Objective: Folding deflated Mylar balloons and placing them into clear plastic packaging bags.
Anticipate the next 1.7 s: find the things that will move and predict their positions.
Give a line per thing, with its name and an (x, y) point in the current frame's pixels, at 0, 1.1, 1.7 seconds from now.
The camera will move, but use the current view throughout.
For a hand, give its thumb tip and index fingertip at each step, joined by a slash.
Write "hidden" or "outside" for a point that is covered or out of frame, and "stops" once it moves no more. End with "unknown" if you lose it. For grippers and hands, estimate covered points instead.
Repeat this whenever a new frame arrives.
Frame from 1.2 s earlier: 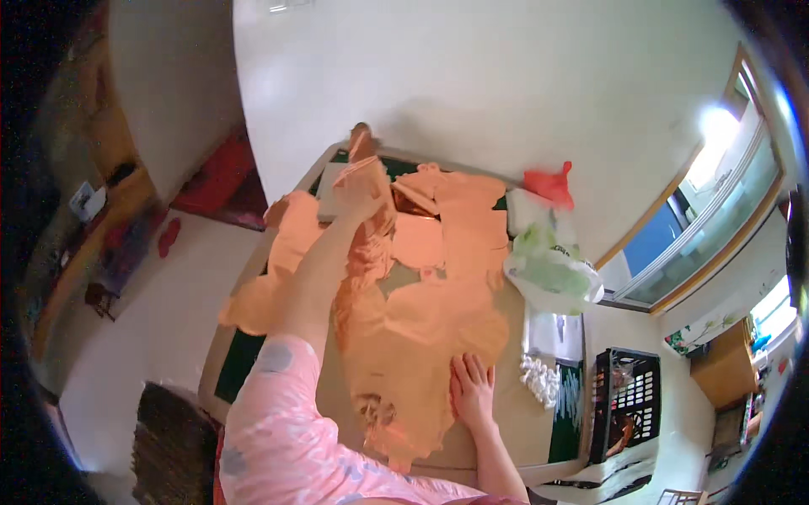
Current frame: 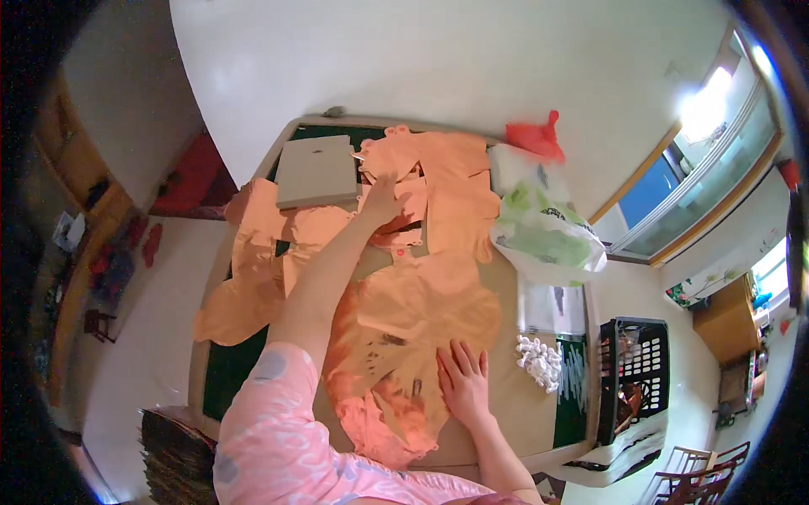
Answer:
large orange deflated Mylar balloon: (411, 328) (399, 352) (405, 349)
left hand: (408, 198)/(395, 177) (349, 381)/(347, 366) (402, 410)/(411, 381)
right hand: (443, 372)/(443, 352) (449, 351)/(450, 332) (449, 353)/(449, 333)

